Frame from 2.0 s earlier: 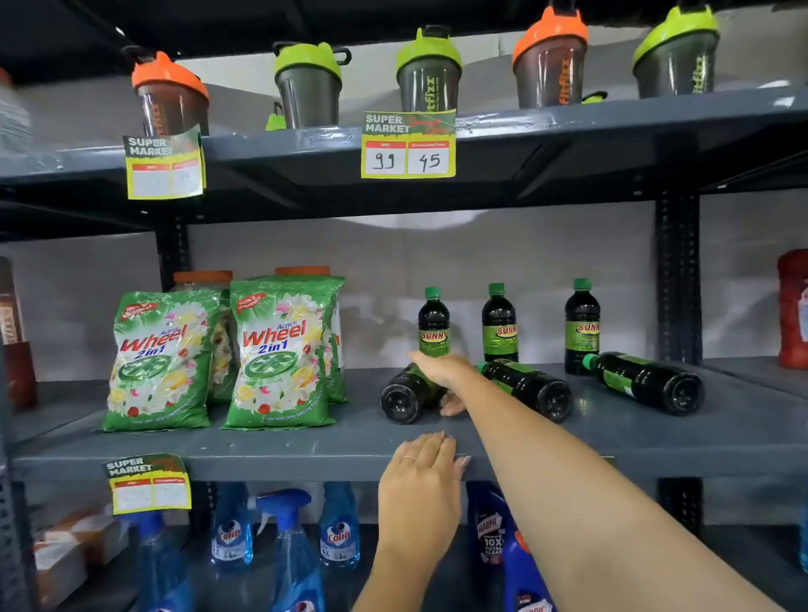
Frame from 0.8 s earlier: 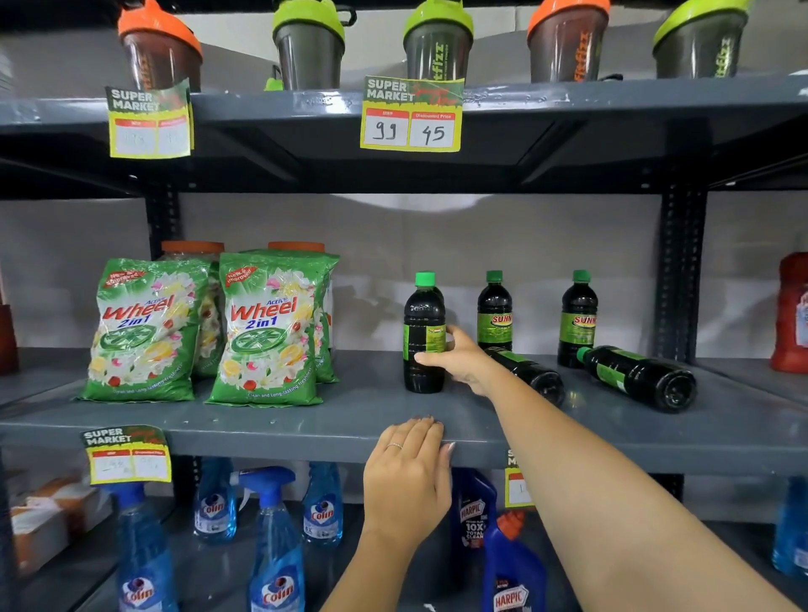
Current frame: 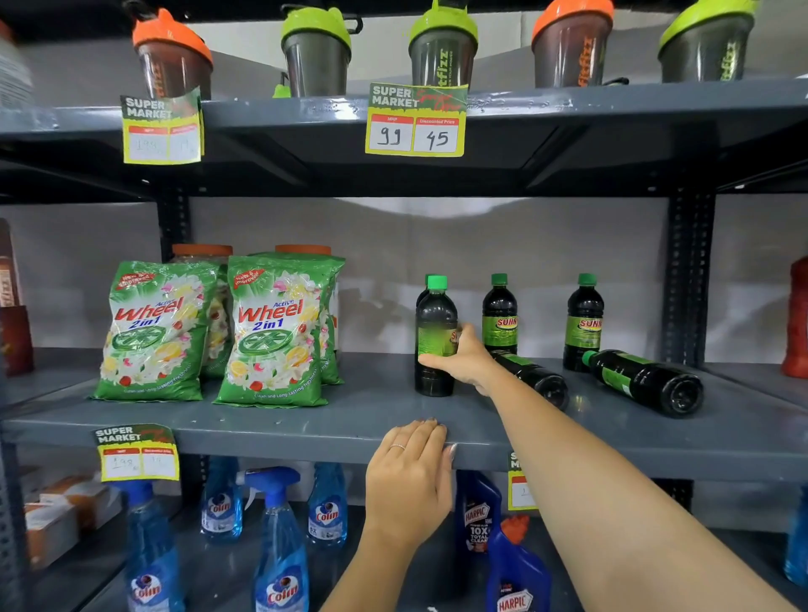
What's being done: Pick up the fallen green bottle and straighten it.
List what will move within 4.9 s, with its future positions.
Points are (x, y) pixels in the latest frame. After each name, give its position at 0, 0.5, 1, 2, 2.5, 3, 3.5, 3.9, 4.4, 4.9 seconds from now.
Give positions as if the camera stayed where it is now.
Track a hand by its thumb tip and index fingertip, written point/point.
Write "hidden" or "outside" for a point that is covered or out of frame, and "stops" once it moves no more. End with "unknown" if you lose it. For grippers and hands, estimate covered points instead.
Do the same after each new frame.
dark Sunny bottle with green cap and label: (437, 338) (438, 339) (438, 340) (438, 343) (438, 352) (440, 356) stops
left hand: (448, 445)/(443, 432) (447, 447)/(443, 430) (447, 446)/(443, 430) (442, 445)/(396, 428) (442, 448)/(394, 429) (442, 448)/(395, 428) (443, 448)/(395, 429) (442, 447)/(394, 431) (533, 463)/(515, 436) (528, 456)/(518, 437)
right hand: (419, 359)/(447, 333) (423, 371)/(437, 346) (424, 376)/(436, 348) (416, 383)/(443, 353) (416, 400)/(440, 362) (415, 405)/(446, 366) (413, 406)/(445, 366) (413, 406)/(445, 363) (536, 333)/(545, 355) (493, 377)/(523, 373)

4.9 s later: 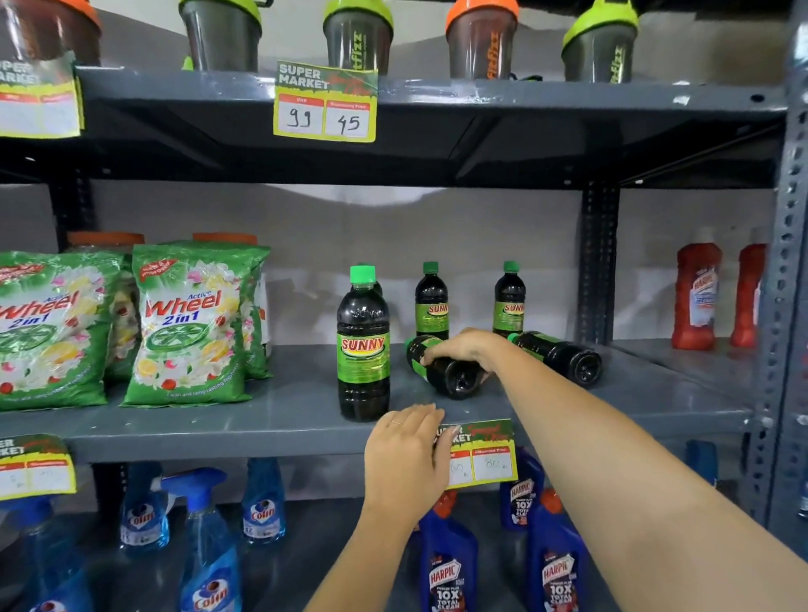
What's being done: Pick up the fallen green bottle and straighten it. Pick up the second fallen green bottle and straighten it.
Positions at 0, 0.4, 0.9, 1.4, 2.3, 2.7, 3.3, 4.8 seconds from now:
dark Sunny bottle with green cap and label: (443, 365) (449, 322) (454, 327) (452, 326) (450, 328) (445, 328) (459, 342) (467, 341)
dark Sunny bottle with green cap and label: (558, 357) (558, 357) (558, 357) (558, 357) (558, 357) (558, 357) (558, 357) (547, 327)
left hand: (448, 434)/(440, 417) (452, 429)/(443, 416) (451, 435)/(441, 416) (452, 430)/(443, 416) (452, 430)/(443, 416) (454, 429)/(443, 416) (449, 434)/(439, 419) (563, 437)/(555, 412)
right hand: (420, 362)/(451, 357) (432, 337)/(450, 335) (432, 352)/(473, 316) (435, 359)/(454, 332) (434, 369)/(451, 344) (425, 367)/(446, 340) (432, 388)/(459, 350) (531, 324)/(545, 340)

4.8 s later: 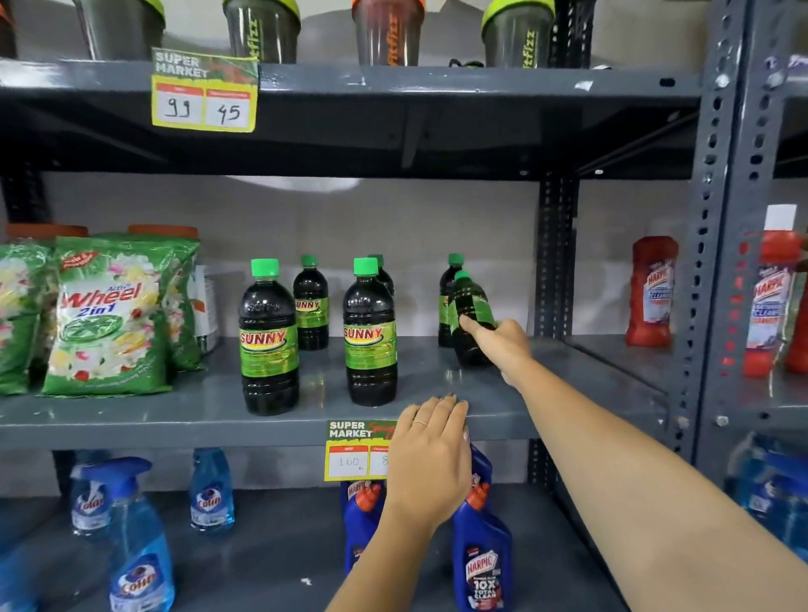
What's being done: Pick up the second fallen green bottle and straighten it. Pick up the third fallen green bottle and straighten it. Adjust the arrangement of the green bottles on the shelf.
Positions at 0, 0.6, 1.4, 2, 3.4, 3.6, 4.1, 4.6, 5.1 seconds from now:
dark Sunny bottle with green cap and label: (472, 322) (472, 319) (472, 319) (471, 319) (480, 331) (481, 331) (486, 335) stops
left hand: (464, 434)/(463, 409) (469, 437)/(465, 409) (470, 436)/(466, 408) (469, 434)/(465, 407) (457, 401)/(450, 376) (384, 360)/(346, 320) (399, 372)/(364, 349) stops
right hand: (460, 319)/(479, 334) (449, 345)/(488, 317) (443, 358)/(472, 327) (452, 355)/(470, 331) (463, 347)/(503, 311) (458, 363)/(497, 318) (461, 375)/(488, 341) (464, 376)/(490, 343) (467, 379)/(484, 344)

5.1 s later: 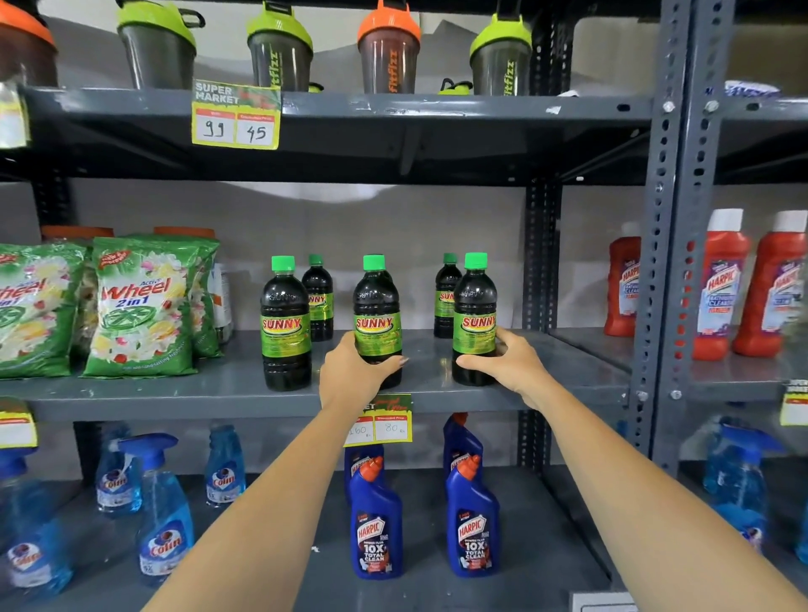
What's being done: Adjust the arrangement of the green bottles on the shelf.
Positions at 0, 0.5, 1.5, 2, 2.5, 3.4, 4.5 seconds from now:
left hand: (404, 354)/(368, 340) (407, 354)/(369, 340) (284, 338)/(223, 313) (308, 372)/(292, 350) (305, 371)/(285, 352) (296, 360)/(263, 339) (390, 368)/(362, 356)
right hand: (457, 360)/(472, 331) (457, 360)/(471, 334) (392, 338)/(413, 313) (357, 377)/(387, 350) (356, 376)/(384, 350) (390, 346)/(426, 323) (443, 366)/(479, 348)

